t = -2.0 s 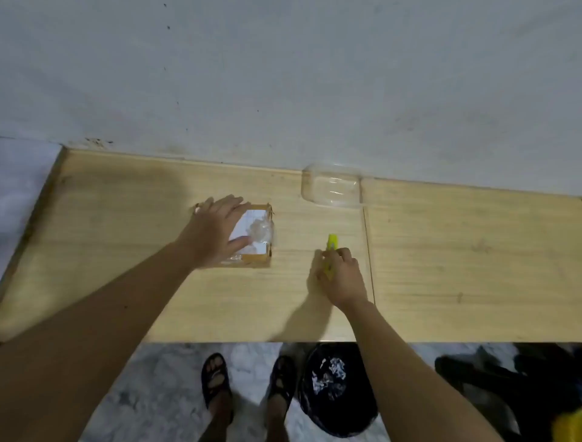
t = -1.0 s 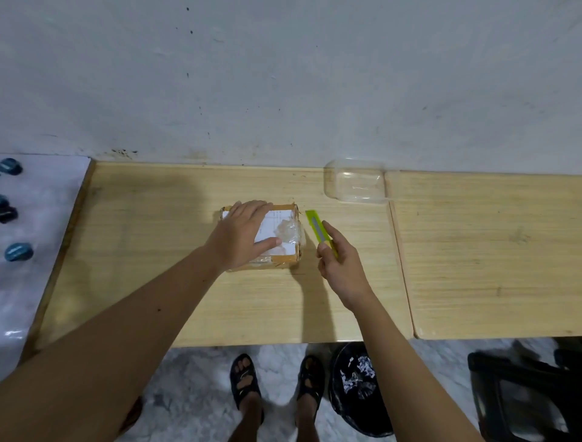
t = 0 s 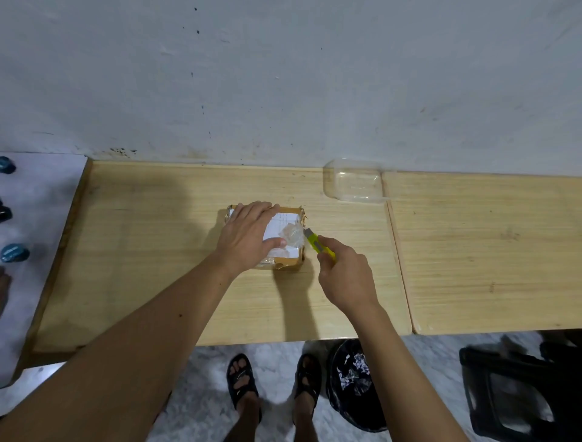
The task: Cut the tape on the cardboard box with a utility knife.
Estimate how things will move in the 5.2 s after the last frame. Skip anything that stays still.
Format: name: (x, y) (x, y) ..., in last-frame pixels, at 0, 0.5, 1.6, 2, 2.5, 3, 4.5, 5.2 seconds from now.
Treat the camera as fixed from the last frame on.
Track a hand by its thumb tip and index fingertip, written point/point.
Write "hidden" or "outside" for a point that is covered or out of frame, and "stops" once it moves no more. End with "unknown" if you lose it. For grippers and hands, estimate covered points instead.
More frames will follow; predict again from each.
cardboard box: (266, 237) (267, 232) (275, 229) (282, 228) (288, 222) (300, 221) (310, 217) (311, 217)
yellow-green utility knife: (320, 247) (321, 254) (320, 261) (315, 259) (317, 278) (343, 285) (346, 255) (337, 279)
left hand: (284, 238)/(274, 203) (286, 233)/(272, 201) (272, 248)/(254, 208) (277, 274)/(262, 213) (291, 265)/(266, 208) (296, 258)/(281, 217) (316, 246)/(291, 203) (317, 245)/(292, 203)
right hand: (325, 253)/(320, 236) (327, 261)/(321, 240) (322, 264)/(321, 247) (317, 260)/(316, 244) (318, 282)/(317, 262) (345, 292)/(348, 273) (339, 264)/(344, 250) (334, 284)/(337, 266)

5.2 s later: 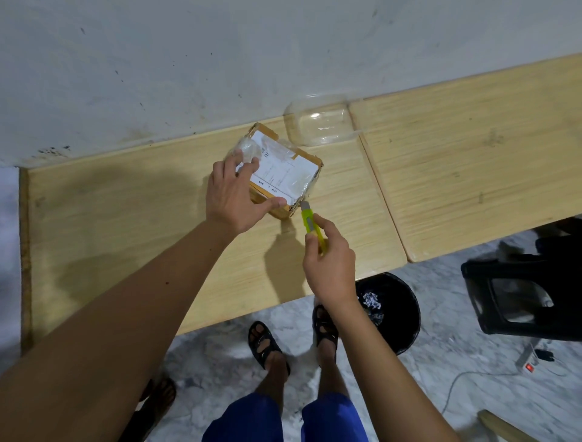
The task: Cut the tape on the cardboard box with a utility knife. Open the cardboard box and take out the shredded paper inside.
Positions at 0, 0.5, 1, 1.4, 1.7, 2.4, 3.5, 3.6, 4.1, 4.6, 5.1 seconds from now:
cardboard box: (276, 170) (275, 170) (276, 169) (277, 172) (276, 171) (277, 168) (217, 179) (217, 179) (214, 183) (208, 182) (200, 170)
yellow-green utility knife: (314, 229) (334, 206) (338, 199) (375, 173) (379, 170) (372, 171) stops
left hand: (289, 198)/(253, 161) (287, 198)/(252, 159) (287, 200)/(253, 160) (284, 205)/(251, 165) (283, 200)/(252, 158) (284, 204)/(250, 161) (228, 225)/(172, 184) (227, 226)/(173, 183) (211, 228)/(168, 176) (205, 226)/(167, 172) (205, 226)/(155, 168)
right hand: (314, 234)/(313, 216) (337, 212)/(326, 206) (330, 209)/(334, 180) (371, 175)/(376, 172) (375, 176)/(379, 174) (356, 159)/(360, 152) (247, 212)/(238, 206) (251, 194)/(242, 187) (251, 194)/(227, 147) (229, 162)/(223, 144) (205, 121)/(215, 113)

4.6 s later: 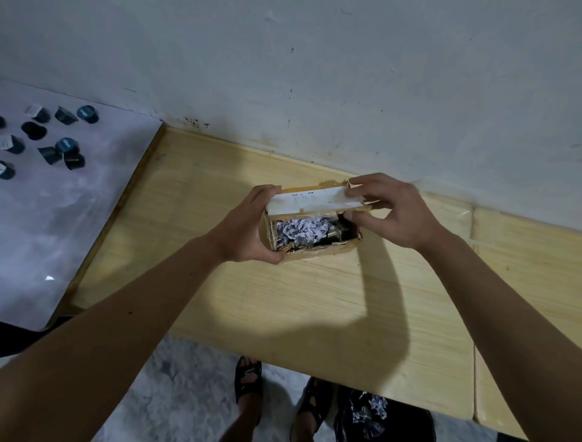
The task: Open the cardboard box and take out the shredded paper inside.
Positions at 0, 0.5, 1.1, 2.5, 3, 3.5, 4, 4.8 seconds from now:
cardboard box: (313, 221) (311, 205) (314, 206) (313, 207) (317, 210) (318, 215) stops
large bunch of shredded paper: (306, 231) (306, 231) (306, 231) (300, 226) (307, 211) (416, 263) (385, 286) (388, 281)
left hand: (286, 259)/(279, 191) (286, 260)/(273, 183) (286, 258)/(276, 180) (285, 260)/(278, 182) (286, 260)/(281, 180) (282, 266)/(281, 182) (275, 254)/(278, 181) (277, 257)/(277, 184)
right hand: (347, 216)/(347, 194) (340, 164)/(353, 161) (347, 174)/(363, 142) (322, 239)/(311, 215) (321, 242)/(322, 203) (421, 297)/(424, 262) (382, 311)/(387, 276) (395, 303)/(399, 289)

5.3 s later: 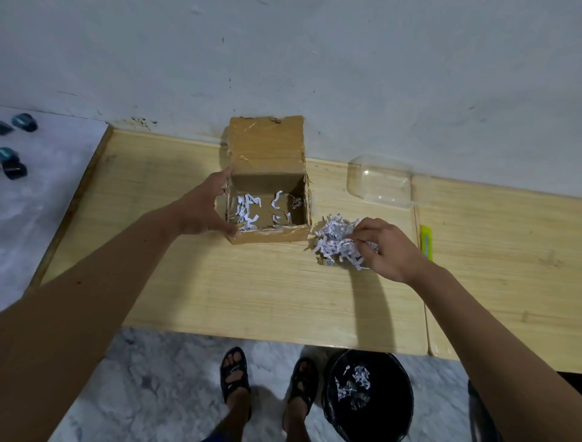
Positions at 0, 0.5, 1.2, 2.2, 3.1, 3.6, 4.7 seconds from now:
small clump of paper shreds: (247, 211) (247, 211) (247, 211) (243, 210) (244, 211) (257, 226) (246, 221)
right hand: (358, 243)/(348, 244) (355, 236)/(350, 238) (256, 199)/(255, 181) (248, 207)/(248, 197) (247, 213)/(243, 192) (250, 213)/(241, 212) (249, 224)/(239, 206)

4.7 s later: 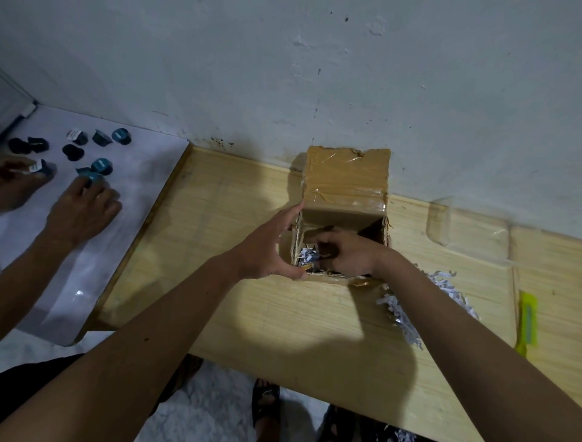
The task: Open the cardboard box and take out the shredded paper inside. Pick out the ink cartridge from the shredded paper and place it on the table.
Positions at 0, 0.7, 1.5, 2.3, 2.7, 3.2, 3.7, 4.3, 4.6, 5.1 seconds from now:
large bunch of shredded paper: (426, 305) (426, 305) (426, 305) (426, 305) (426, 305) (426, 305) (438, 315) (434, 290) (434, 272) (426, 266)
small clump of paper shreds: (309, 256) (307, 262) (353, 244) (445, 294) hidden hidden hidden hidden hidden hidden
left hand: (305, 277)/(302, 202) (306, 279)/(304, 201) (303, 277)/(304, 202) (303, 263)/(315, 196) (311, 267)/(303, 201) (354, 261)/(347, 206) (433, 371)/(450, 280) (424, 302)/(432, 276) (419, 284)/(419, 258) (416, 280)/(414, 257)
right hand: (314, 263)/(305, 240) (308, 269)/(300, 264) (352, 244)/(353, 240) (445, 298)/(441, 282) (450, 292)/(448, 291) (458, 295)/(458, 293) (433, 355)/(448, 290) (442, 309)/(450, 282) (443, 291)/(448, 274) (454, 314)/(455, 304)

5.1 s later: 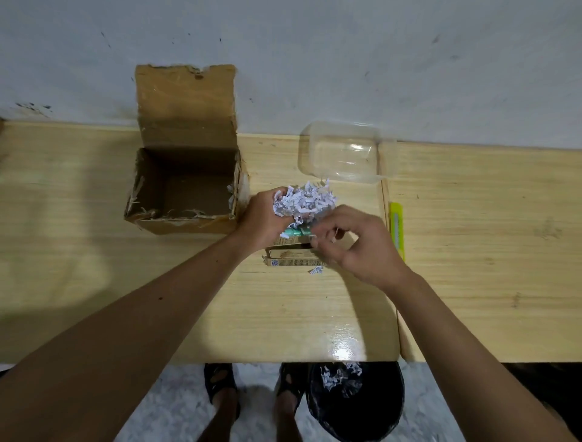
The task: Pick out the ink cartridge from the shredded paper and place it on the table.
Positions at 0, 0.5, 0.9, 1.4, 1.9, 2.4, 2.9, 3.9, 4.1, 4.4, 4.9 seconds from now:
green ink cartridge in brown pack: (295, 257) (307, 256) (313, 251) (370, 202) (361, 192) (367, 188) stops
green ink cartridge in brown pack: (294, 237) (294, 237) (294, 237) (294, 237) (294, 237) (294, 237) (295, 238) (378, 204) stops
left hand: (293, 218)/(290, 196) (298, 222)/(295, 196) (296, 222)/(294, 198) (291, 222)/(291, 204) (291, 224)/(289, 203) (290, 223)/(290, 202) (291, 220)/(292, 201) (301, 224)/(297, 208) (300, 223)/(298, 210) (301, 223)/(297, 215) (291, 227)/(278, 181)
right hand: (316, 241)/(314, 230) (321, 269)/(319, 242) (318, 267)/(318, 240) (375, 216)/(375, 194) (379, 204)/(374, 186) (318, 240)/(313, 230) (301, 252)/(304, 229) (394, 219)/(396, 196) (387, 216)/(388, 195) (386, 215)/(386, 193) (294, 234)/(310, 179)

